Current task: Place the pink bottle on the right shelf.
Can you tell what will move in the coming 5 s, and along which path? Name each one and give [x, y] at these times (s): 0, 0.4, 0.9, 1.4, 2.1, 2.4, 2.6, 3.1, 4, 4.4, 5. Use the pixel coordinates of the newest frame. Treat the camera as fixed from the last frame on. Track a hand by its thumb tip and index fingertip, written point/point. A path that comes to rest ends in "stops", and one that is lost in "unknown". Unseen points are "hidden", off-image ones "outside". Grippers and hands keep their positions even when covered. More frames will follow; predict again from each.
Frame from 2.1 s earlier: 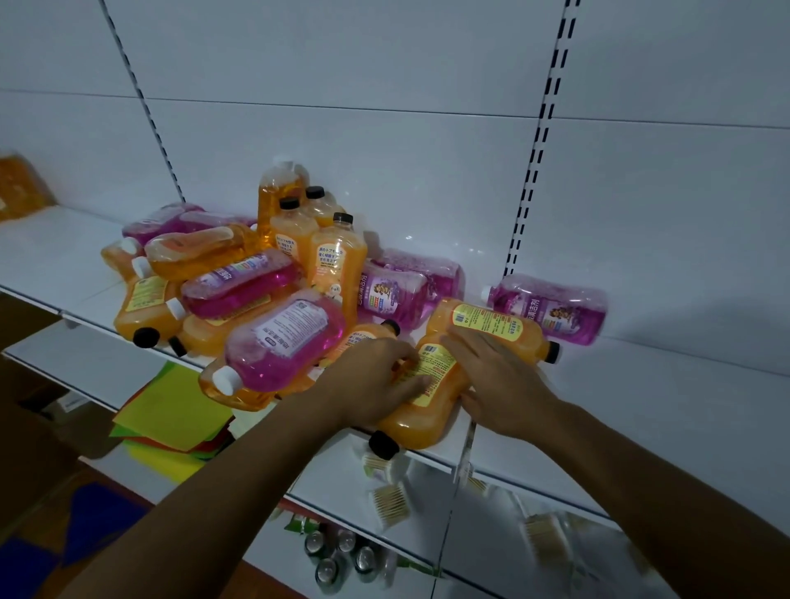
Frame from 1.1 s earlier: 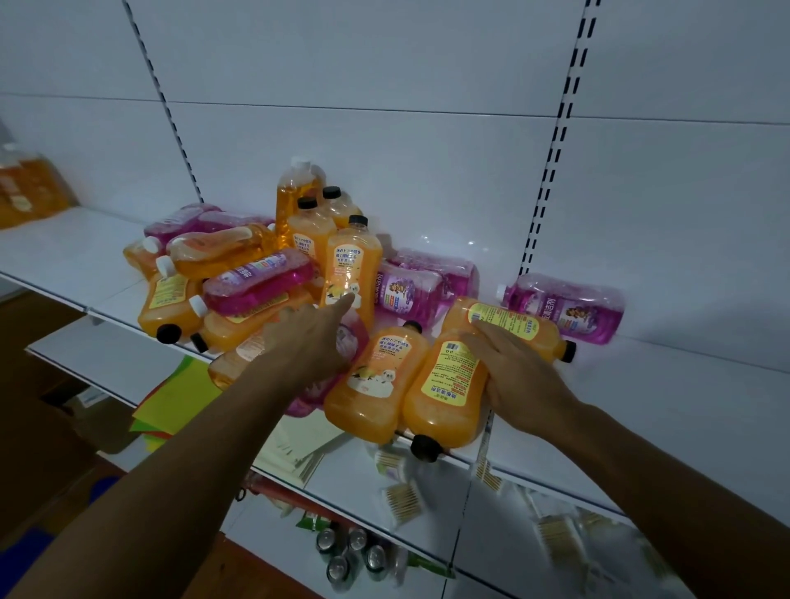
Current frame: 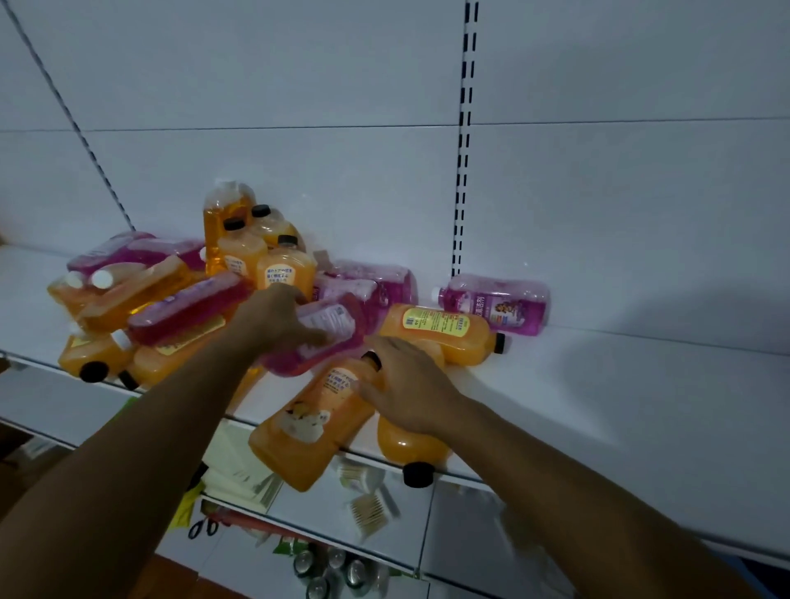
pink bottle with white cap: [318, 333] [321, 314] [478, 324] outside outside stops
orange bottle with black cap: [285, 272] [285, 272] [285, 272] [285, 272] [285, 272] [285, 272] [285, 272] [285, 272] [288, 299] [297, 302] [274, 310]
left hand: [331, 336]/[307, 302] [338, 309]/[307, 276] [477, 302]/[467, 293] outside outside [612, 305]/[575, 275] [445, 276]/[422, 256] [226, 263]/[224, 246] [276, 300]/[280, 275] [285, 314]/[289, 283] [241, 308]/[245, 268]
right hand: [349, 379]/[361, 338] [331, 354]/[348, 313] [498, 351]/[515, 294] outside outside [589, 343]/[604, 304] [449, 310]/[465, 275] [294, 282]/[320, 256] [261, 273]/[298, 235] [273, 281]/[305, 230] [254, 306]/[272, 247]

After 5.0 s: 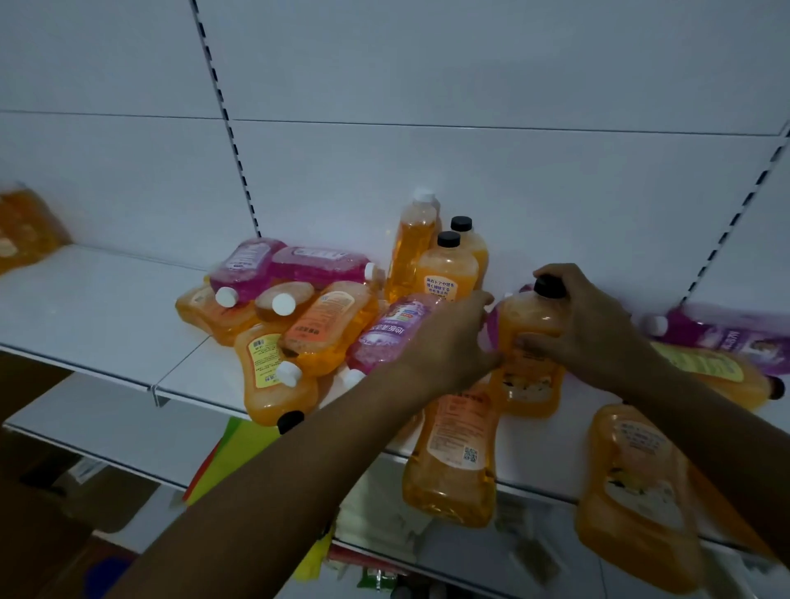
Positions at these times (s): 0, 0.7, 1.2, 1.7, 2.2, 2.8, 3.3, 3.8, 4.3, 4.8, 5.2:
pink bottle with white cap: [393, 333] [421, 321] [417, 290] [731, 196] outside outside outside stops
orange bottle with black cap: [532, 348] [554, 337] stops
left hand: [510, 349]/[497, 297] [439, 354]/[401, 307] [432, 336]/[397, 253] [738, 251]/[666, 123] outside outside outside outside [431, 369]/[397, 303] [283, 346]/[271, 314] [243, 308]/[235, 287]
right hand: [513, 344]/[531, 272] [433, 314]/[438, 289] [419, 264]/[441, 256] outside outside outside outside outside [447, 353]/[463, 306] [330, 312]/[348, 275] [293, 283]/[312, 256]

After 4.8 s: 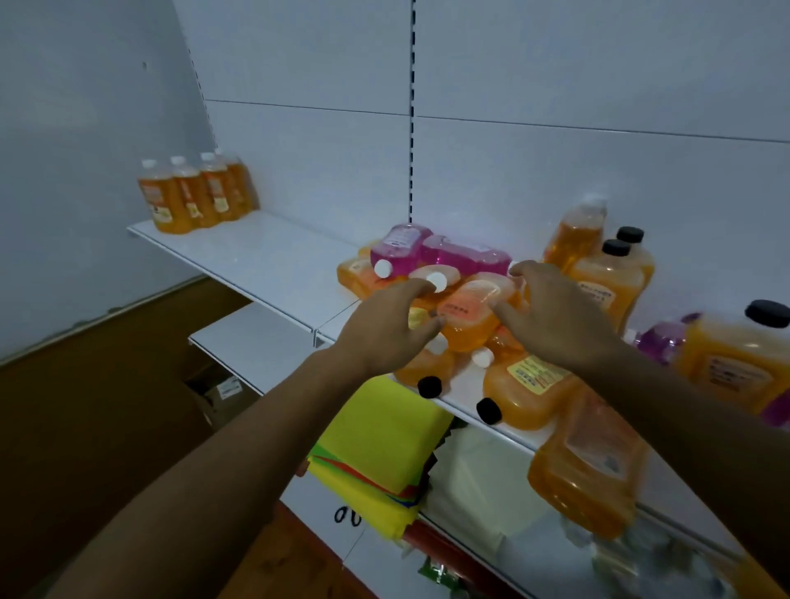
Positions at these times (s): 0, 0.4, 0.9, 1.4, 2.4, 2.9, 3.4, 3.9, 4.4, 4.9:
pink bottle with white cap: [399, 247] [399, 247] [402, 246] [392, 222] outside hidden outside outside outside outside
left hand: [445, 316]/[434, 288] [404, 279]/[398, 261] [405, 285]/[405, 238] [377, 204]/[379, 202] outside unknown
right hand: [489, 295]/[508, 266] [451, 265]/[468, 244] [417, 249]/[437, 234] [414, 241]/[431, 224] outside unknown

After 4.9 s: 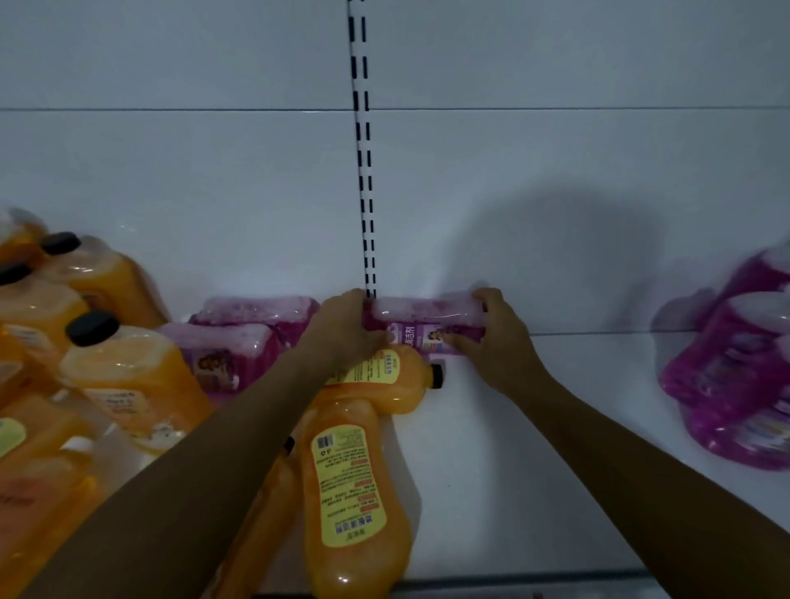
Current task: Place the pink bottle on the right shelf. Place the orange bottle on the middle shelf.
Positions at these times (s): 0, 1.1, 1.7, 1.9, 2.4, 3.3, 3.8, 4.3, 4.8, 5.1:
pink bottle with white cap: [423, 324] [650, 312] [659, 305] stops
orange bottle with black cap: [377, 375] [377, 375] [377, 375] [377, 375] [377, 375] [377, 375] [360, 375] [400, 319] [383, 303] [379, 302]
left hand: [393, 334]/[375, 301] [674, 288]/[690, 240] [534, 262]/[552, 220] [470, 273]/[481, 233] [370, 320]/[370, 280] [318, 458]/[323, 422] [332, 379]/[346, 372] [375, 355]/[362, 314] [370, 337]/[368, 320] [364, 335]/[362, 329]
right hand: [442, 335]/[466, 298] [591, 359]/[604, 328] [540, 360]/[558, 327] [499, 362]/[517, 327] [419, 377]/[430, 342] [404, 430]/[417, 394] [371, 397]/[410, 357] [414, 318]/[455, 267] [390, 294]/[396, 234] [382, 286]/[391, 231]

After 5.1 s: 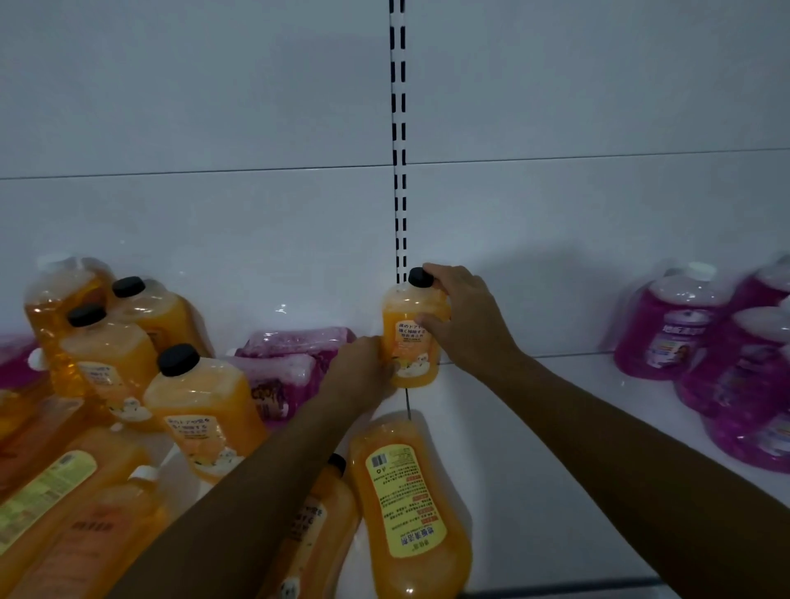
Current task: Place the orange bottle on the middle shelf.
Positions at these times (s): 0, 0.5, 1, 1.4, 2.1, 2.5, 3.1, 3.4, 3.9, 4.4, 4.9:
orange bottle with black cap: [413, 330] [436, 290] stops
orange bottle with black cap: [410, 509] [410, 509] [406, 520] [376, 506] [423, 360] [435, 355] [443, 352] [442, 326] stops
orange bottle with black cap: [315, 534] [315, 534] [315, 534] [315, 534] [315, 534] [315, 534] [315, 534] [315, 534] [269, 586] [406, 438] [448, 401]
left hand: [399, 361]/[396, 356] [388, 403]/[393, 367] [387, 439]/[395, 407] [390, 417]/[403, 400] [424, 369]/[401, 346] [438, 357]/[415, 339] [436, 366]/[414, 343] [362, 408]/[363, 399] [286, 533]/[259, 499] [409, 438]/[379, 375] [448, 417]/[410, 352]
right hand: [417, 315]/[424, 265] [429, 383]/[418, 325] [426, 500]/[390, 426] [415, 496]/[400, 424] [422, 390]/[426, 363] [431, 384]/[435, 358] [444, 380]/[466, 355] [385, 439]/[388, 407] [324, 513]/[323, 477] [413, 418]/[434, 364] [451, 395]/[478, 337]

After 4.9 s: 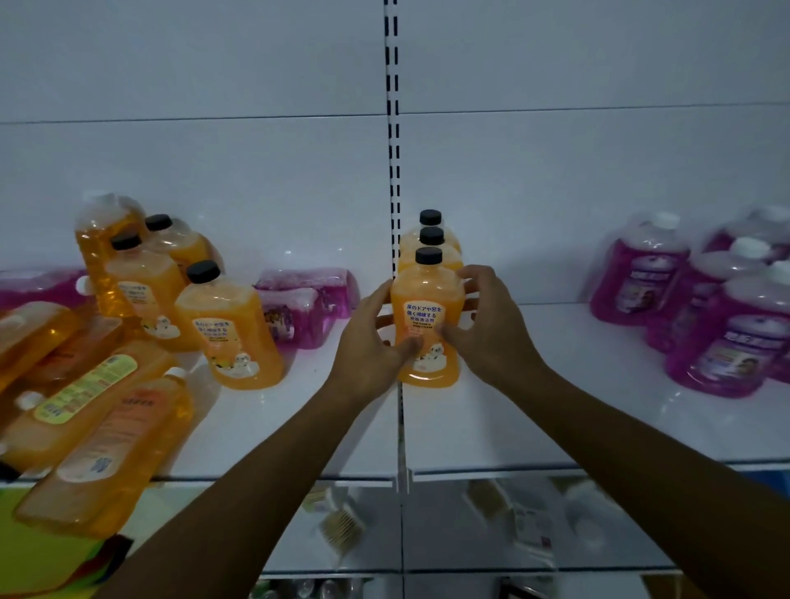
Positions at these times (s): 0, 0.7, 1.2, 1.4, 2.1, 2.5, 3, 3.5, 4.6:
pink bottle with white cap: [293, 317] [293, 317] [293, 317] [293, 317] [293, 317] [249, 313] [252, 319] [239, 325] outside
orange bottle with black cap: [228, 327] [228, 327] [247, 327] [299, 325] [342, 328] [363, 304] [363, 304] [363, 304] hidden
left hand: [427, 333]/[398, 281] [240, 368]/[223, 354] [246, 342]/[231, 311] [297, 343]/[282, 311] [353, 338]/[336, 316] [220, 318]/[221, 319] [240, 311]/[232, 306] [231, 282]/[224, 238] outside
right hand: [431, 316]/[457, 269] [294, 340]/[303, 284] [248, 314]/[275, 250] [274, 305]/[292, 238] [317, 292]/[315, 247] [268, 332]/[262, 289] [285, 338]/[282, 295] [225, 361]/[260, 295] outside

